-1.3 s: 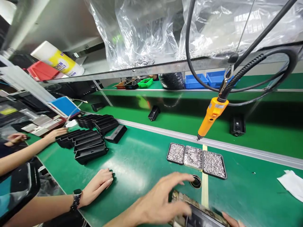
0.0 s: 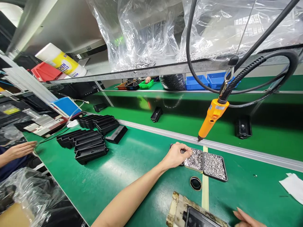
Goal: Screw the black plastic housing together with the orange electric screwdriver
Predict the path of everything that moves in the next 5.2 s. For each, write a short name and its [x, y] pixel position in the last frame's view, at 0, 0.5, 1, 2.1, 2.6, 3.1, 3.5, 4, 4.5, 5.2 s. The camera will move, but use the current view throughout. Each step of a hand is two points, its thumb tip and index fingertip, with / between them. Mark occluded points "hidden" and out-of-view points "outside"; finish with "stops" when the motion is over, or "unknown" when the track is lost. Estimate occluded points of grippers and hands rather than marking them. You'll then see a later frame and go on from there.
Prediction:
orange electric screwdriver: [213, 119] [213, 119] [213, 119] [213, 119] [213, 119] [213, 119] [220, 128] [221, 156] [211, 160] [209, 163]
left hand: [191, 153]/[192, 154] [207, 220]/[207, 221] outside [171, 153]/[173, 155] [179, 153]/[179, 157] [179, 154]/[178, 159] [189, 169]/[183, 165] [197, 184]/[188, 168] [194, 185]/[191, 169] [194, 184]/[192, 166]

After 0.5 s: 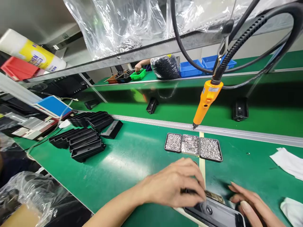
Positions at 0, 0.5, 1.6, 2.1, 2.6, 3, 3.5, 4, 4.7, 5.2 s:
orange electric screwdriver: [206, 102] [206, 102] [206, 102] [206, 102] [206, 102] [214, 110] [215, 137] [205, 142] [204, 146] [201, 144]
small metal washer: hidden [201, 207] [210, 209] stops
left hand: [204, 197]/[204, 197] [196, 222]/[201, 212] [168, 142]/[170, 143] [176, 141]/[176, 145] [175, 141]/[175, 146] [185, 154]/[180, 151] [194, 167]/[185, 154] [191, 168]/[188, 154] [191, 167]/[189, 151] [187, 174]/[184, 163]

